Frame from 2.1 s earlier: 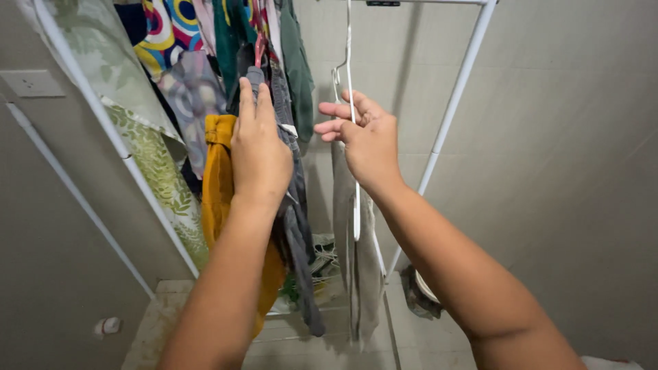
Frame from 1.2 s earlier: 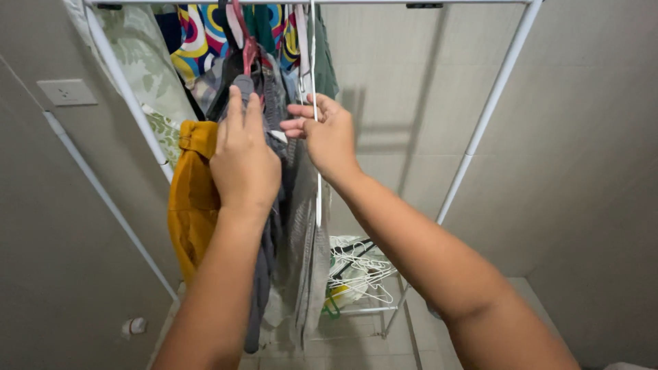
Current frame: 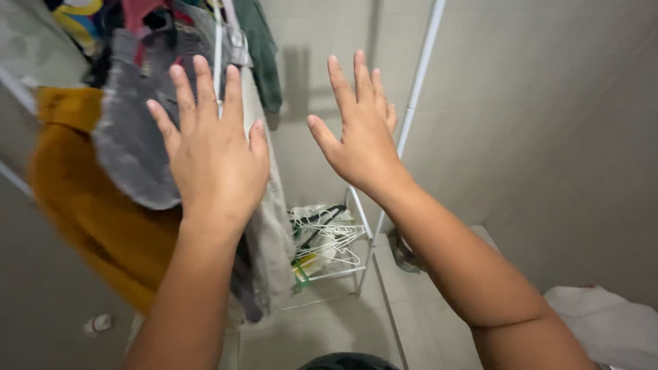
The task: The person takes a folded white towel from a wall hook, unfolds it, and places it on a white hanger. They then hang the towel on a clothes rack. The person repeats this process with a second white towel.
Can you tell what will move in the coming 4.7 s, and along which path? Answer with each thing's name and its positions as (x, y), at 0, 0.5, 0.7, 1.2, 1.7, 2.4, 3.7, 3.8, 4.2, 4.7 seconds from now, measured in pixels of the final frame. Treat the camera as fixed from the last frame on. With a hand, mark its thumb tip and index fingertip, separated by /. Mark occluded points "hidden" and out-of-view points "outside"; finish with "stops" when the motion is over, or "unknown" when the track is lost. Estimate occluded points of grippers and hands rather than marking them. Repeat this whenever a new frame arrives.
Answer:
left hand: (259, 125)/(230, 70) (319, 155)/(295, 96) (330, 161)/(307, 103) (347, 171)/(333, 114) (328, 173)/(314, 124) (329, 200)/(321, 161) (312, 215)/(308, 194) (313, 218)/(309, 197) (315, 223)/(312, 202) (315, 231)/(310, 206)
right hand: (311, 126)/(332, 59) (347, 159)/(369, 99) (354, 171)/(375, 112) (369, 182)/(386, 130) (348, 187)/(361, 146) (335, 207)/(346, 173) (329, 221)/(328, 197) (331, 224)/(329, 201) (336, 225)/(329, 208) (334, 218)/(334, 219)

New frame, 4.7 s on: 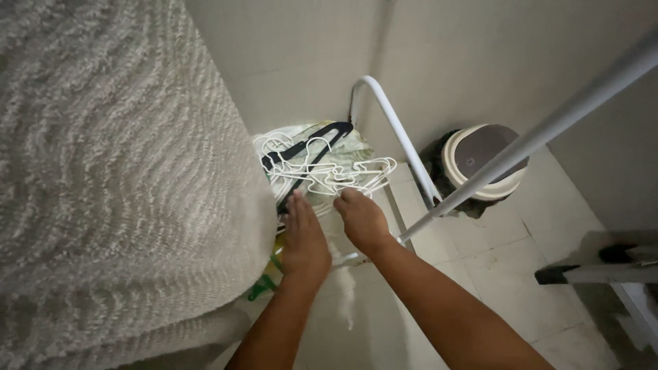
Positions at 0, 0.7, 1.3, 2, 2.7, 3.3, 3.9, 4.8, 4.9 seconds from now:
white wire hanger: (339, 178) (335, 168) (337, 177) (314, 166) (318, 205) (326, 230) (327, 149) (431, 292) (448, 316)
left hand: (316, 236)/(301, 198) (306, 229)/(276, 200) (271, 225)/(272, 208) (274, 229)/(271, 212) (280, 211)/(291, 194) (323, 159)/(334, 160) (292, 163)/(308, 149) (399, 238)/(395, 227) (421, 255)/(416, 242)
right hand: (341, 208)/(340, 208) (343, 185)/(329, 173) (327, 176)/(323, 175) (307, 156)/(299, 151) (286, 252)/(286, 250) (316, 281)/(290, 286) (376, 203)/(381, 152) (463, 235)/(455, 222) (480, 254)/(471, 245)

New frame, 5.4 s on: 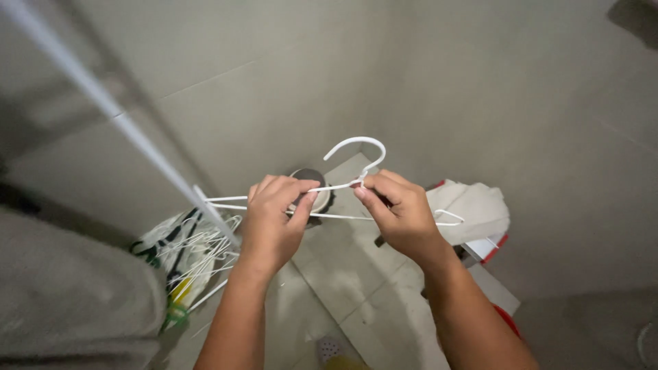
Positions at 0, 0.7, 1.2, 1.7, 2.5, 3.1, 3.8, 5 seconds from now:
white wire hanger: (334, 200) (527, 301) outside outside (579, 358) (559, 325) (550, 328) (599, 312)
white ribbed towel: (468, 211) (468, 211) (468, 211) (468, 211) (468, 211) (468, 211) (468, 211) outside
left hand: (314, 195)/(314, 186) (514, 276)/(525, 269) outside outside/(625, 368) (569, 327)/(566, 324) (557, 304)/(554, 303) (557, 308)/(554, 307) (578, 278)/(598, 233)
right hand: (358, 192)/(356, 186) (552, 318)/(554, 318) outside outside outside (580, 341)/(621, 348) (572, 335)/outside (617, 290)/(639, 288)

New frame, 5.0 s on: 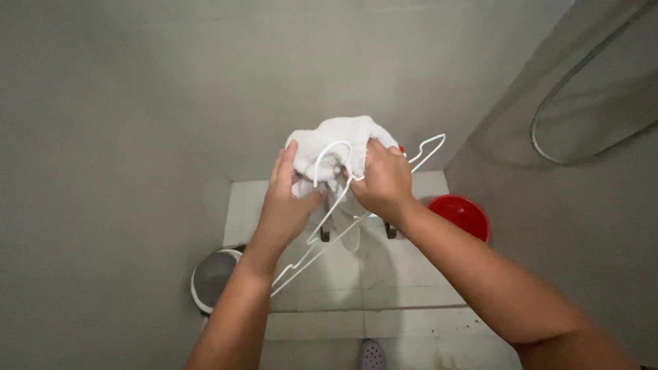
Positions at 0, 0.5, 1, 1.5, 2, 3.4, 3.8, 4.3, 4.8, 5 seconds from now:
white wire hanger: (355, 200) (320, 216) (268, 199) (211, 196) (88, 139) outside outside outside outside outside
white ribbed towel: (337, 159) (275, 184) (214, 213) (77, 285) outside outside outside outside outside outside
left hand: (321, 191)/(292, 142) (279, 209)/(219, 141) (225, 201)/(136, 152) (15, 295)/outside outside outside outside outside outside outside
right hand: (345, 172)/(352, 154) (294, 186)/(289, 164) (242, 171)/(222, 168) (168, 159)/(173, 137) (69, 103)/(104, 112) outside outside outside outside outside

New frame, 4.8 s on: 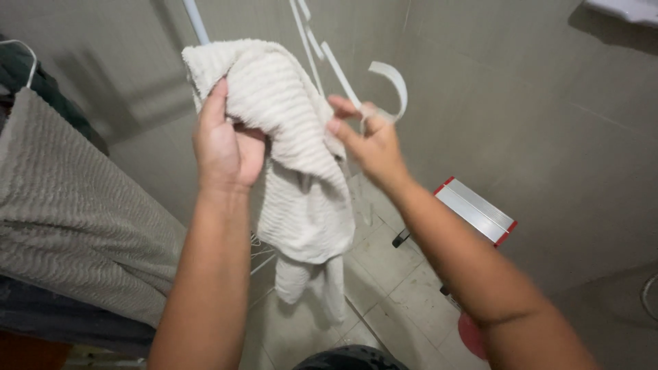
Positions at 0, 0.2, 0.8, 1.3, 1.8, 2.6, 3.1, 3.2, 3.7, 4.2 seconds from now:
white wire hanger: (339, 98) (332, 111) (362, 80) (348, 91) (343, 119) (350, 119) (336, 138) (342, 135) (366, 105) (346, 140)
white ribbed towel: (288, 164) (289, 158) (321, 175) (328, 188) (339, 184) (355, 194) (349, 208) (348, 201) (352, 179) (354, 204)
left hand: (218, 82)/(241, 63) (251, 85)/(263, 67) (318, 157)/(296, 102) (307, 111)/(311, 104) (310, 125)/(320, 120) (344, 139)/(326, 112) (327, 125)/(332, 121) (327, 128)/(333, 120) (347, 139)/(335, 119) (327, 113)/(343, 109)
right hand: (330, 128)/(331, 102) (310, 148)/(319, 119) (337, 96)/(327, 95) (337, 154)/(344, 109) (351, 144)/(357, 139) (374, 121)/(372, 112) (355, 159)/(347, 137) (366, 142)/(362, 131) (391, 102)/(398, 91) (399, 131)/(391, 106)

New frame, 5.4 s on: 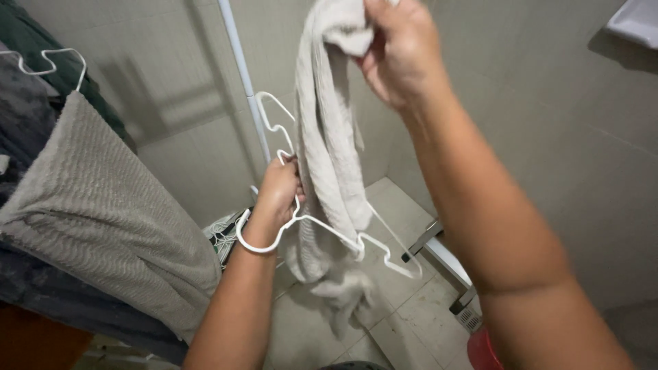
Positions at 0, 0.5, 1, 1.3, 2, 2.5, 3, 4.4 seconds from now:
white wire hanger: (324, 200) (325, 248) (327, 211) (307, 189) (282, 187) (284, 180) (323, 156) (295, 63)
white ribbed towel: (331, 159) (337, 155) (343, 150) (320, 174) (292, 208) (300, 237) (313, 238) (303, 196)
left hand: (302, 157)/(312, 155) (346, 182)/(359, 184) (311, 150)/(319, 161) (285, 127)/(288, 133) (260, 128)/(261, 138) (259, 147)/(264, 151) (279, 162)/(278, 167) (271, 143)/(268, 121)

